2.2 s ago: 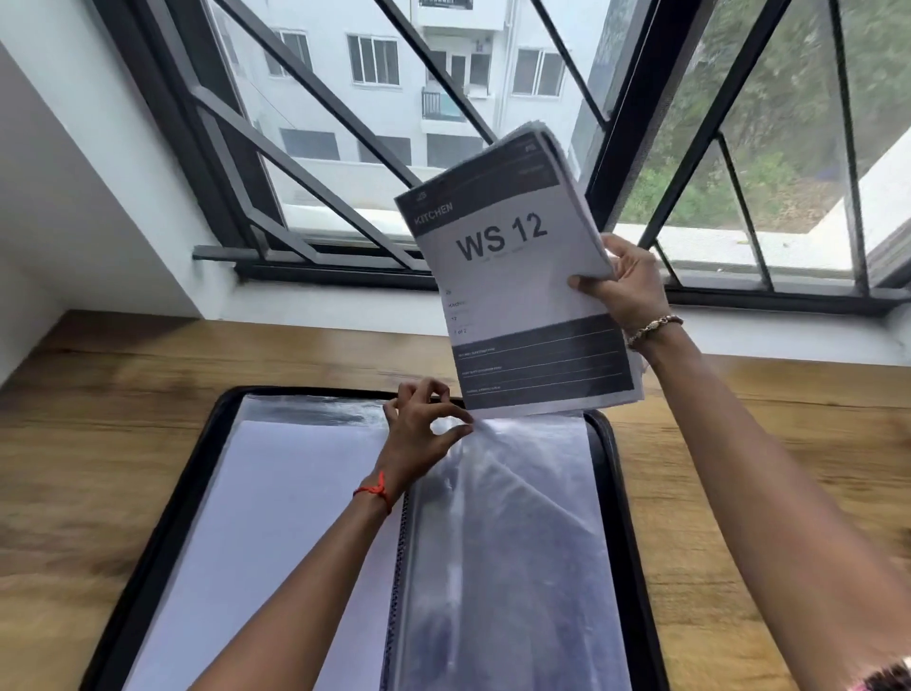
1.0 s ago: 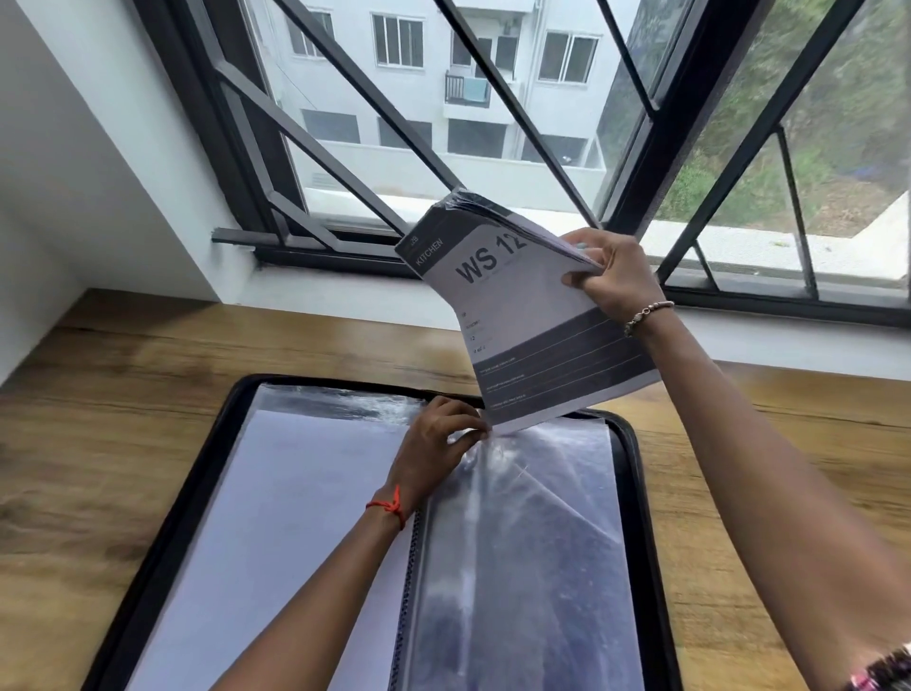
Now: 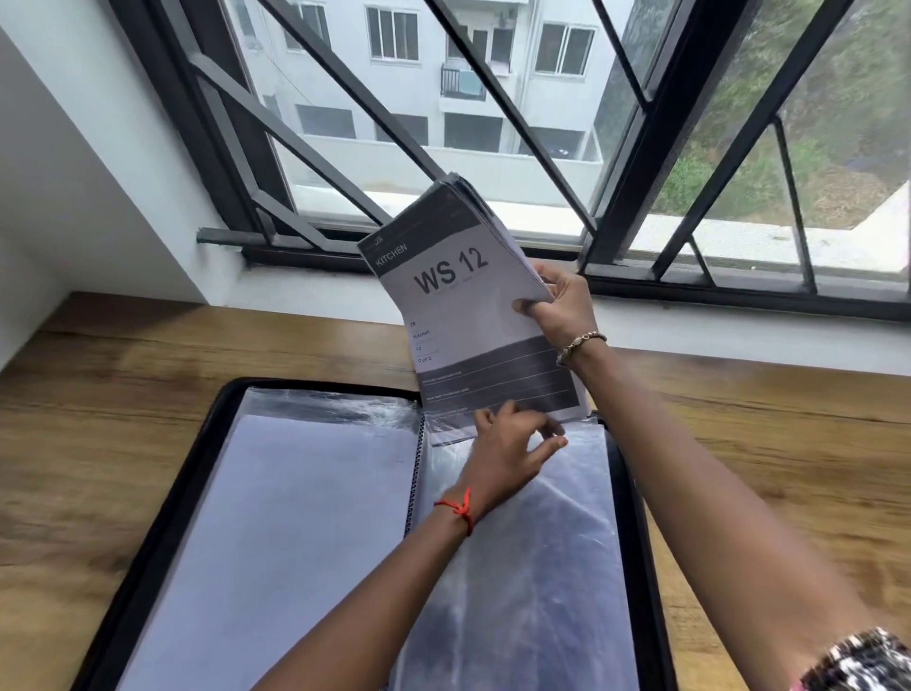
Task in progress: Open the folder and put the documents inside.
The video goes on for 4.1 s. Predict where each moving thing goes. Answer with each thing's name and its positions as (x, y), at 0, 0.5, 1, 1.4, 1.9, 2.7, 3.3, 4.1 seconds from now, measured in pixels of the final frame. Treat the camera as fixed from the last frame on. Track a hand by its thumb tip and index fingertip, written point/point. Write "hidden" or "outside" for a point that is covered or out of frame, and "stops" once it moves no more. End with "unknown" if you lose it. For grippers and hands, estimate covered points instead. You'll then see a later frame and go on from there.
stack of printed documents (WS 12): (478, 313) (478, 328) (513, 388) (518, 421) (515, 424) (517, 557) (523, 567) (525, 601)
left hand: (565, 433)/(561, 428) (579, 418)/(585, 412) (584, 406)/(594, 392) (557, 452)/(535, 402) (540, 499)/(518, 437) (544, 507)/(523, 434) outside/(486, 613) outside/(524, 655)
right hand: (514, 311)/(512, 275) (514, 316)/(516, 283) (571, 392)/(562, 375) (554, 355)/(579, 340) (484, 336)/(498, 321) (517, 405)/(505, 404) (514, 425)/(499, 421) (500, 484)/(499, 419)

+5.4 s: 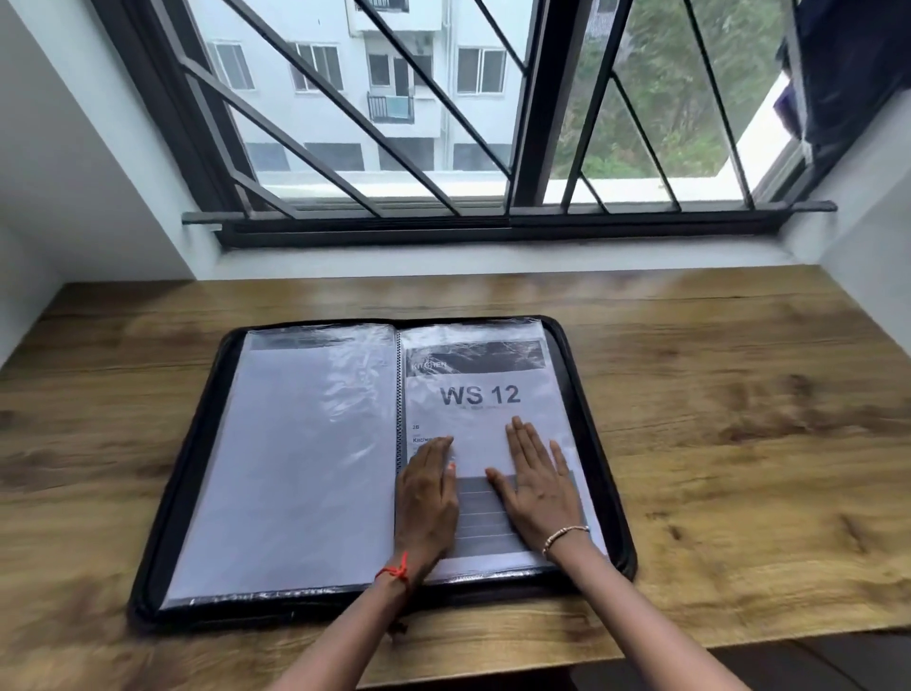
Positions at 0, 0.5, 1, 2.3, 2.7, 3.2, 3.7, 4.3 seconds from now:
left hand: (451, 458)/(452, 439) (279, 441)/(246, 426) (224, 445)/(224, 449) (412, 418)/(416, 397) (418, 438)/(415, 396) (422, 443)/(417, 395) (342, 426)/(331, 406) (217, 448)/(220, 453)
right hand: (491, 464)/(512, 423) (417, 434)/(443, 384) (338, 426)/(348, 386) (572, 377)/(561, 399) (422, 448)/(427, 431) (487, 430)/(514, 387) (450, 401)/(476, 366) (326, 458)/(331, 411)

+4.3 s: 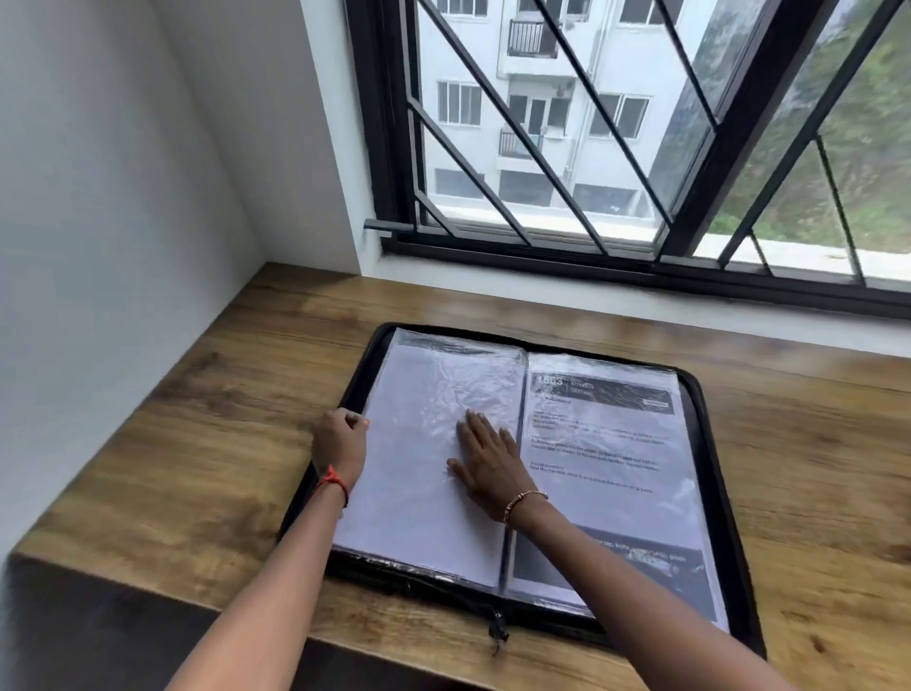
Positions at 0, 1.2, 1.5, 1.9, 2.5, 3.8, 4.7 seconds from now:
left hand: (361, 421)/(362, 426) (559, 434)/(570, 426) (556, 478)/(560, 433) (535, 435)/(534, 398) (539, 434)/(528, 401) (532, 436)/(521, 403) (427, 419)/(419, 405)
right hand: (453, 454)/(461, 413) (663, 381)/(646, 397) (690, 443)/(683, 452) (552, 442)/(555, 434) (567, 382)/(587, 359) (640, 465)/(667, 439) (613, 521)/(628, 468)

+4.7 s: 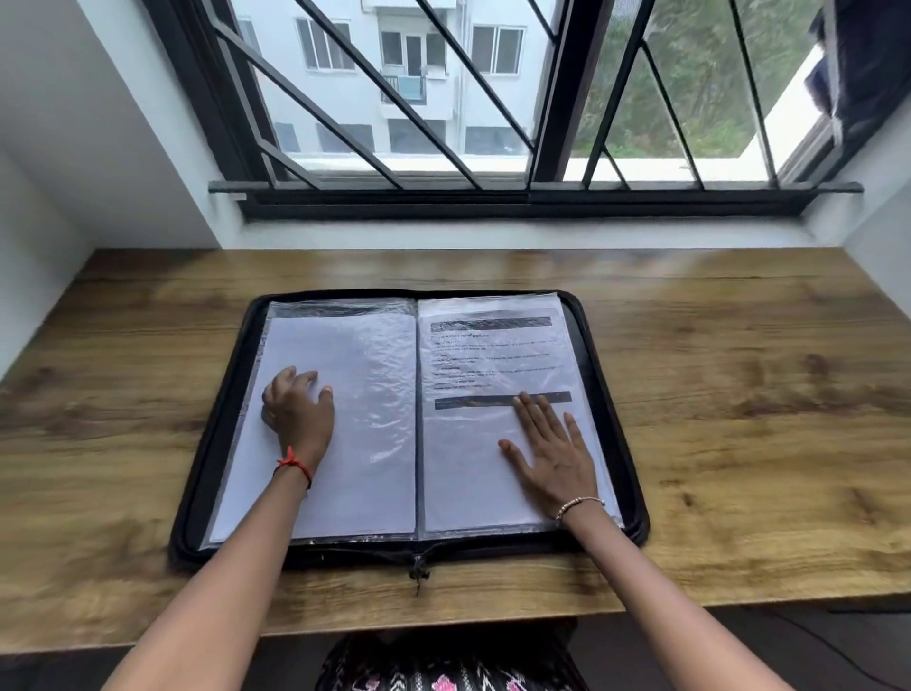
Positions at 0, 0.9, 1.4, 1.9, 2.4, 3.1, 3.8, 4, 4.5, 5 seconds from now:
black zip folder with plastic sleeves: (417, 416) (412, 422) (402, 422) (412, 422) (420, 418) (420, 418) (420, 418) (420, 418) (430, 415) (435, 422)
left hand: (322, 389)/(312, 377) (282, 387)/(276, 368) (410, 345)/(432, 320) (462, 400)/(453, 359) (423, 390)/(413, 356) (440, 393)/(425, 357) (369, 463)/(351, 428) (298, 462)/(252, 445) (244, 457)/(222, 470) (230, 414)/(223, 419)
right hand: (509, 443)/(521, 392) (429, 378)/(434, 381) (489, 286)/(482, 323) (554, 351)/(572, 345) (417, 347)/(418, 316) (503, 358)/(527, 326) (572, 442)/(592, 404) (570, 433)/(595, 402) (511, 415)/(534, 379) (507, 412)/(525, 378)

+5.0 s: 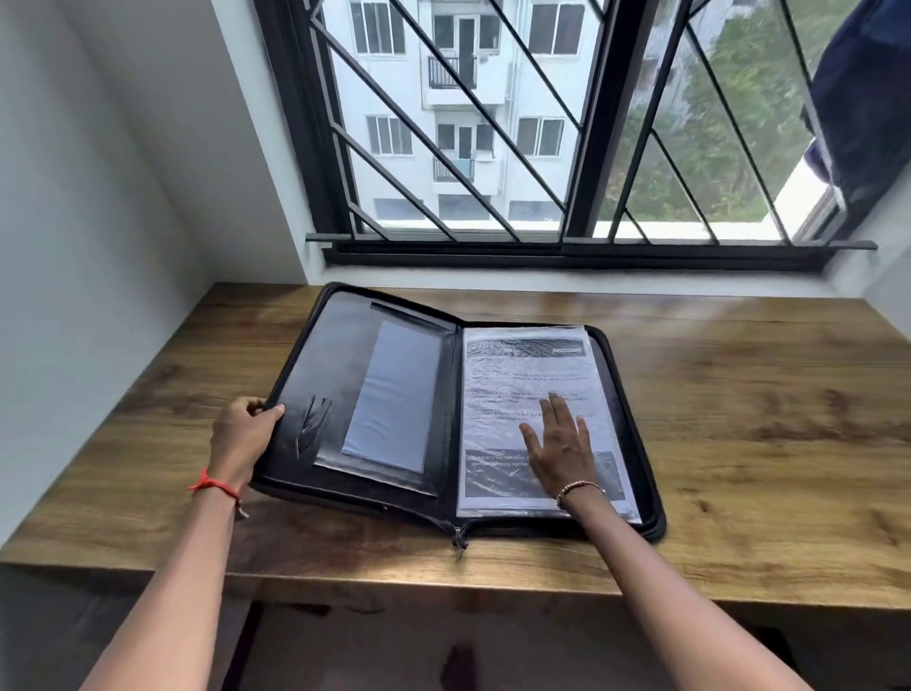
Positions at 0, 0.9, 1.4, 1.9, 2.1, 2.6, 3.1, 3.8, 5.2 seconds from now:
black zip folder with plastic sleeves: (458, 425) (564, 414) (554, 415) stops
left hand: (280, 407)/(274, 411) (539, 441)/(552, 429) (530, 497)/(530, 447) (539, 508)/(529, 446) (536, 495)/(529, 450) (506, 479)/(520, 443) (500, 474)/(516, 448) (494, 478)/(515, 445) (496, 484)/(518, 446)
right hand: (525, 422)/(543, 393) (667, 396)/(648, 409) (613, 476)/(644, 446) (611, 483)/(644, 452) (611, 483)/(644, 452) (547, 512)/(539, 525) (477, 537)/(477, 536) (494, 531)/(497, 529) (653, 533)/(651, 516)

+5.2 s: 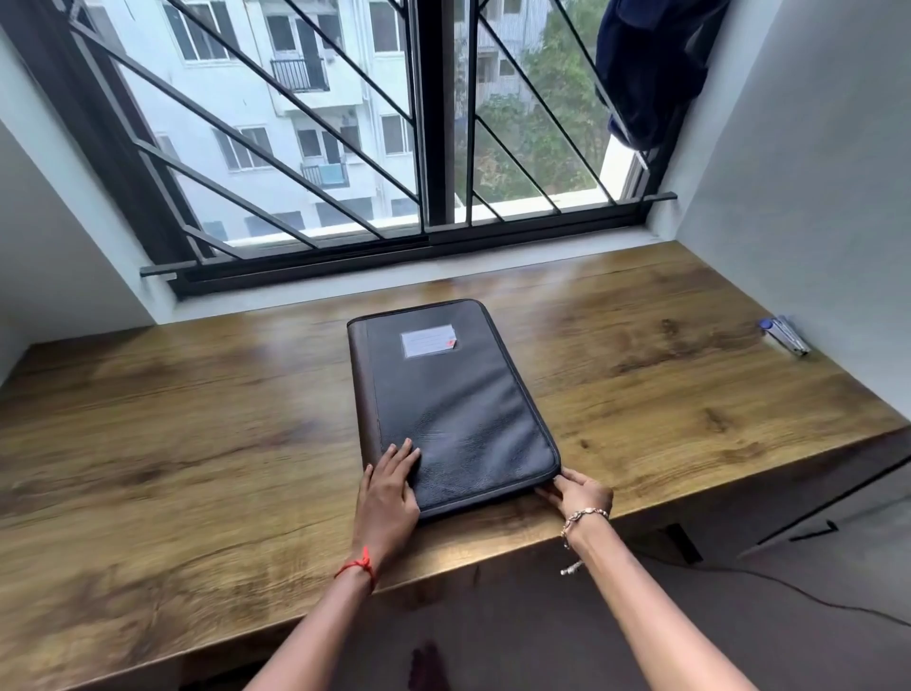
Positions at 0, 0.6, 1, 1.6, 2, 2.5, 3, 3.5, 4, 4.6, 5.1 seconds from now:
black zip folder with plastic sleeves: (446, 405) (448, 401) (449, 409) (452, 405) (449, 399) (447, 389) (444, 386) (444, 384) (444, 378) (444, 376) (440, 366)
left hand: (402, 484)/(416, 441) (441, 447)/(431, 415) (448, 407)/(437, 380) (448, 382)/(437, 356) (451, 360)/(437, 342) (448, 339)/(433, 326) (443, 328)/(429, 318) (431, 331)/(424, 317) (426, 337)/(418, 319) (425, 343)/(417, 324) (426, 346)/(418, 326)
right hand: (548, 483)/(545, 469) (554, 457)/(544, 452) (536, 415)/(531, 412) (519, 375)/(514, 371) (508, 360)/(503, 354) (497, 337)/(492, 331) (487, 321)/(483, 317) (477, 309)/(472, 304) (450, 303)/(450, 307) (409, 309)/(411, 316) unknown

